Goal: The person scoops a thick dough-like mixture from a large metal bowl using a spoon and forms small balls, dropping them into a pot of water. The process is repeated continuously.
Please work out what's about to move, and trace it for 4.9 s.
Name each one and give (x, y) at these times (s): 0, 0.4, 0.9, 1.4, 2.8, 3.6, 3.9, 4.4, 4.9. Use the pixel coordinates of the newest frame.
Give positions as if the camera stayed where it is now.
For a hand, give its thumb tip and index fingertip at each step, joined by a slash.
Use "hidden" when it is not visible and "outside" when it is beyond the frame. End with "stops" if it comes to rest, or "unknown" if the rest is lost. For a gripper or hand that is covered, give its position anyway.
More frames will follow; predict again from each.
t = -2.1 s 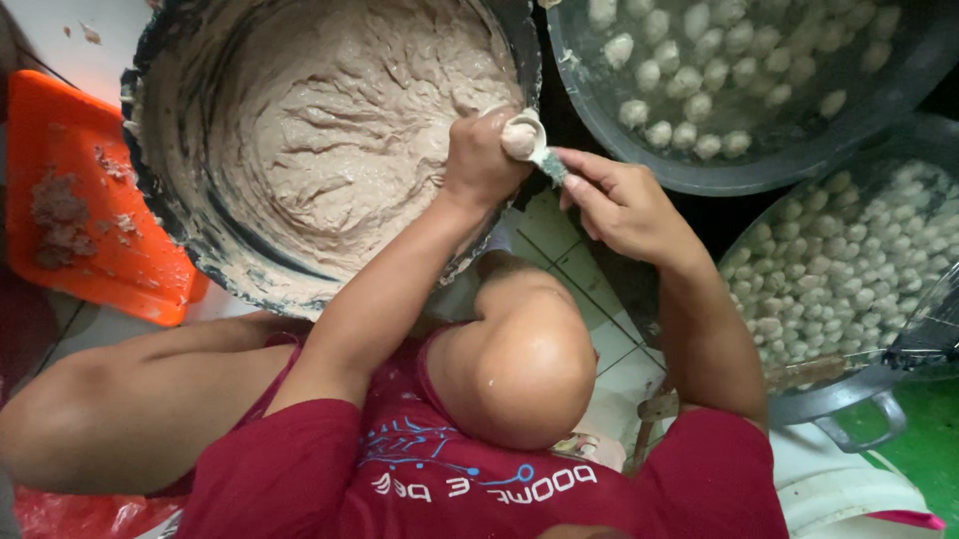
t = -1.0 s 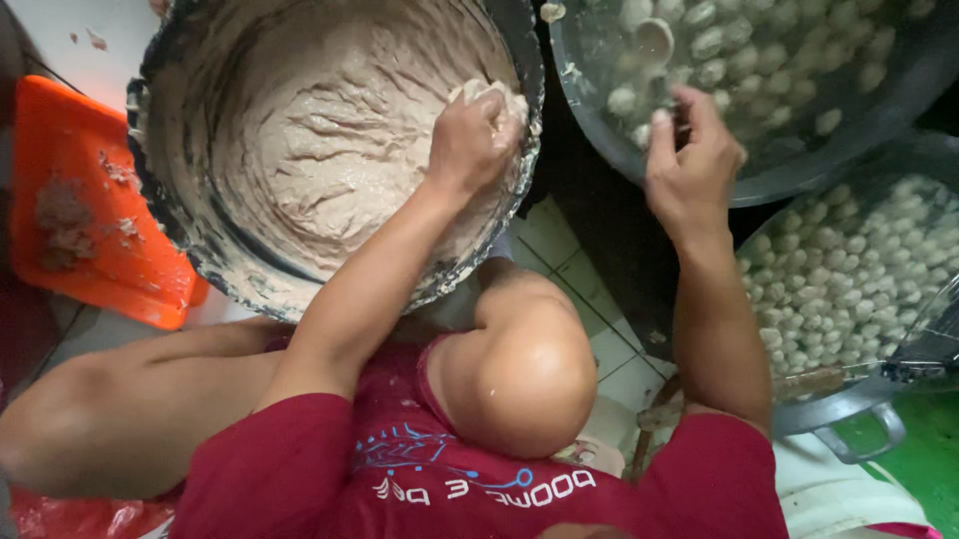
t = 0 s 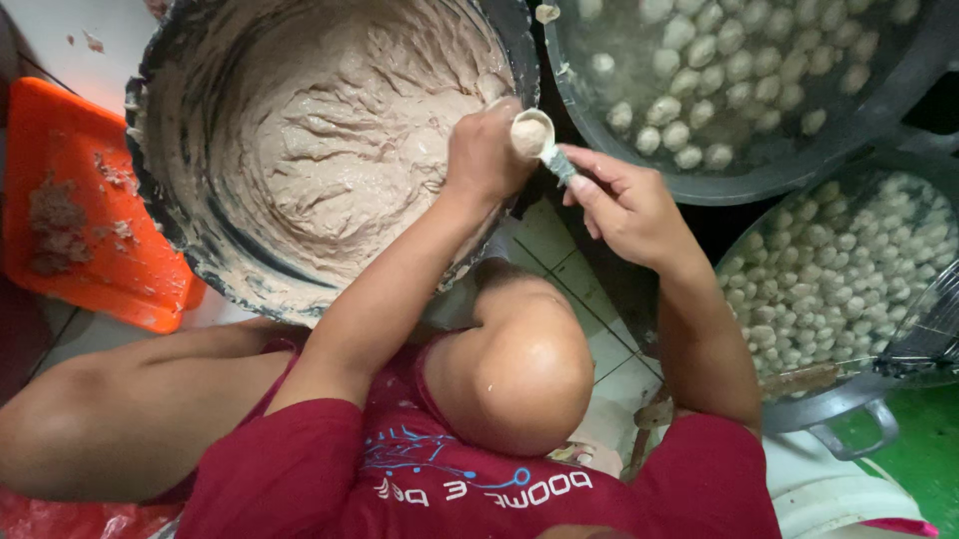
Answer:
small spoon with wrapped handle: (545, 148) (606, 101) (575, 120) (556, 135) (571, 114) (564, 135) (556, 136) (554, 136) (548, 146)
left hand: (538, 134)/(519, 125) (520, 127)/(502, 133) (535, 126)/(521, 128) (527, 127)/(514, 120) (452, 124)/(411, 96) (529, 127)/(514, 125) (535, 127)/(524, 129) (532, 128)/(514, 117) (526, 129)/(516, 130)
right hand: (578, 182)/(564, 147) (621, 146)/(620, 105) (596, 166)/(591, 121) (584, 176)/(571, 139) (593, 153)/(586, 117) (590, 176)/(583, 147) (591, 175)/(582, 143) (587, 180)/(575, 143) (583, 180)/(574, 144)

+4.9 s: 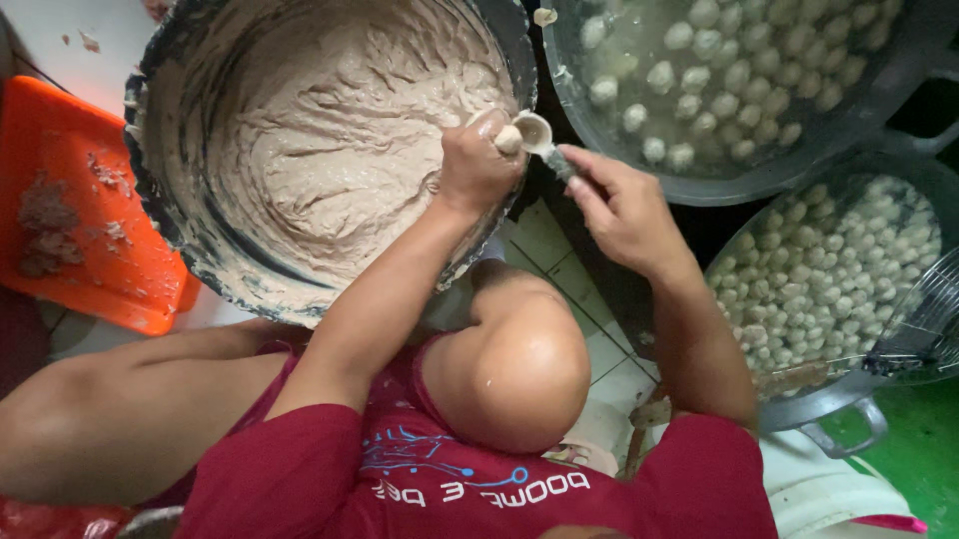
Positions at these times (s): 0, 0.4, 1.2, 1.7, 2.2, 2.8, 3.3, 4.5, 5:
small spoon with wrapped handle: (544, 148) (597, 111) (574, 132) (614, 103) (615, 87) (611, 106) (545, 146) (539, 151) (553, 142)
left hand: (522, 132)/(512, 132) (534, 126)/(518, 130) (517, 136)/(505, 134) (533, 132)/(516, 137) (429, 71)/(419, 98) (522, 117)/(504, 118) (535, 135)/(521, 130) stops
right hand: (578, 181)/(570, 146) (606, 160)/(604, 117) (610, 163)/(606, 128) (611, 156)/(611, 117) (626, 132)/(629, 93) (622, 147)/(630, 127) (580, 184)/(573, 152) (567, 188)/(560, 151) (584, 178)/(578, 136)

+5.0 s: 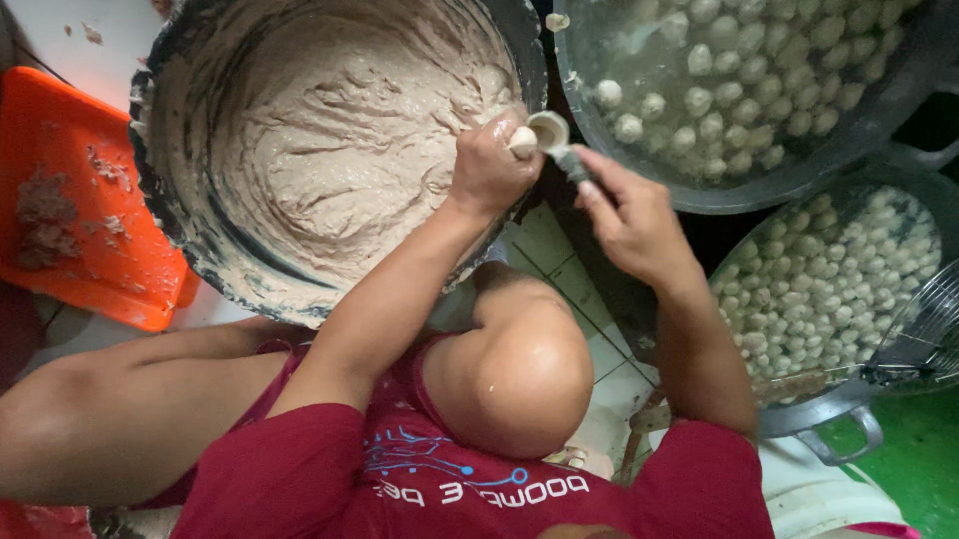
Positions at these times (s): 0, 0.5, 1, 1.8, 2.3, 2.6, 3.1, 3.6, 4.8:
small spoon with wrapped handle: (559, 147) (606, 107) (539, 165) (595, 117) (539, 162) (603, 110) (599, 106) (655, 77) (571, 138)
left hand: (540, 132)/(529, 131) (521, 138)/(500, 131) (537, 141)/(525, 142) (520, 137)/(501, 127) (534, 148)/(523, 143) (540, 135)/(521, 141) (494, 137)/(454, 111) (512, 133)/(499, 129) (523, 134)/(503, 122)
right hand: (589, 183)/(584, 140) (623, 156)/(628, 112) (572, 198)/(559, 165) (614, 164)/(615, 119) (569, 198)/(555, 164) (611, 163)/(611, 122) (611, 152)/(609, 116) (650, 128)/(660, 106) (592, 183)/(589, 139)

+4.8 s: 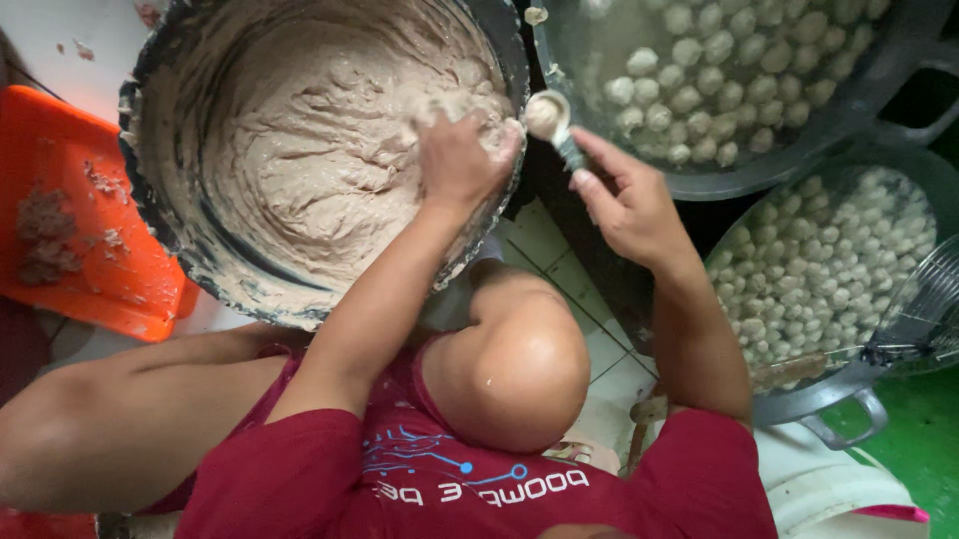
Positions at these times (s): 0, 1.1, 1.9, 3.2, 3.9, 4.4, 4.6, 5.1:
small spoon with wrapped handle: (559, 132) (541, 151) (534, 155) (568, 132) (606, 97) (565, 129) (619, 90) (536, 149)
left hand: (512, 131)/(492, 120) (536, 139)/(524, 134) (531, 141)/(516, 136) (522, 128)/(504, 125) (522, 130)/(508, 121) (508, 135)/(479, 128) (502, 132)/(487, 123) (521, 137)/(507, 136)
right hand: (582, 176)/(577, 132) (572, 188)/(560, 148) (566, 189)/(552, 153) (604, 167)/(599, 154) (608, 152)/(607, 110) (591, 171)/(584, 130) (616, 142)/(621, 104) (570, 183)/(558, 145)

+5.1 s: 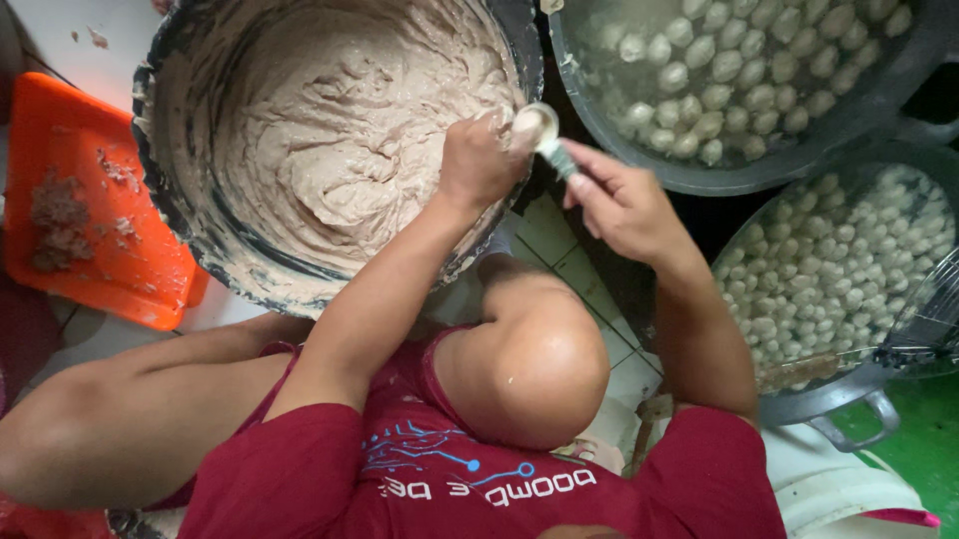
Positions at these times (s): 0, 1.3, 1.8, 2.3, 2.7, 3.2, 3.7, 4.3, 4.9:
small spoon with wrapped handle: (547, 142) (553, 131) (582, 119) (615, 92) (543, 143) (561, 135) (645, 72) (547, 142) (569, 124)
left hand: (532, 130)/(518, 129) (532, 115)/(522, 115) (546, 111)/(527, 118) (525, 121)/(502, 120) (535, 130)/(523, 124) (548, 121)/(532, 122) (520, 111)/(508, 112) (537, 124)/(527, 127) (537, 115)/(496, 91)
right hand: (581, 177)/(569, 139) (578, 168)/(572, 137) (606, 155)/(607, 114) (629, 138)/(636, 91) (572, 181)/(563, 141) (590, 170)/(583, 124) (649, 117)/(658, 74) (584, 174)/(570, 140) (594, 166)/(585, 128)

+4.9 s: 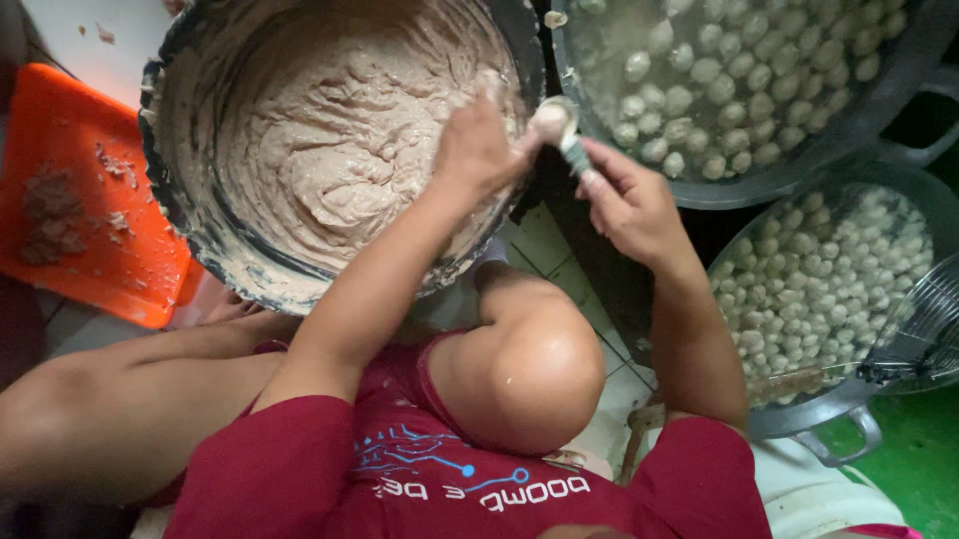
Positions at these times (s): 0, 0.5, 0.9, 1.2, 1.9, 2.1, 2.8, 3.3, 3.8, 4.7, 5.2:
small spoon with wrapped handle: (566, 136) (652, 84) (541, 159) (597, 114) (617, 100) (641, 96) (505, 118) (662, 56) (652, 88) (549, 148) (564, 135)
left hand: (535, 127)/(497, 103) (520, 125)/(511, 124) (534, 140)/(526, 138) (537, 129)/(525, 130) (427, 94)/(435, 66) (413, 60)/(378, 21) (319, 137)/(311, 133) (487, 163)/(450, 168) (545, 102)/(532, 100) (503, 112)/(491, 104) (516, 138)/(490, 128)
right hand: (590, 177)/(582, 141) (646, 136)/(658, 112) (570, 193)/(560, 164) (614, 159)/(615, 124) (627, 140)/(637, 96) (643, 136)/(656, 97) (521, 149)/(511, 106) (657, 83)/(678, 33) (649, 121)/(656, 98) (574, 188)/(571, 146) (584, 177)/(581, 140)

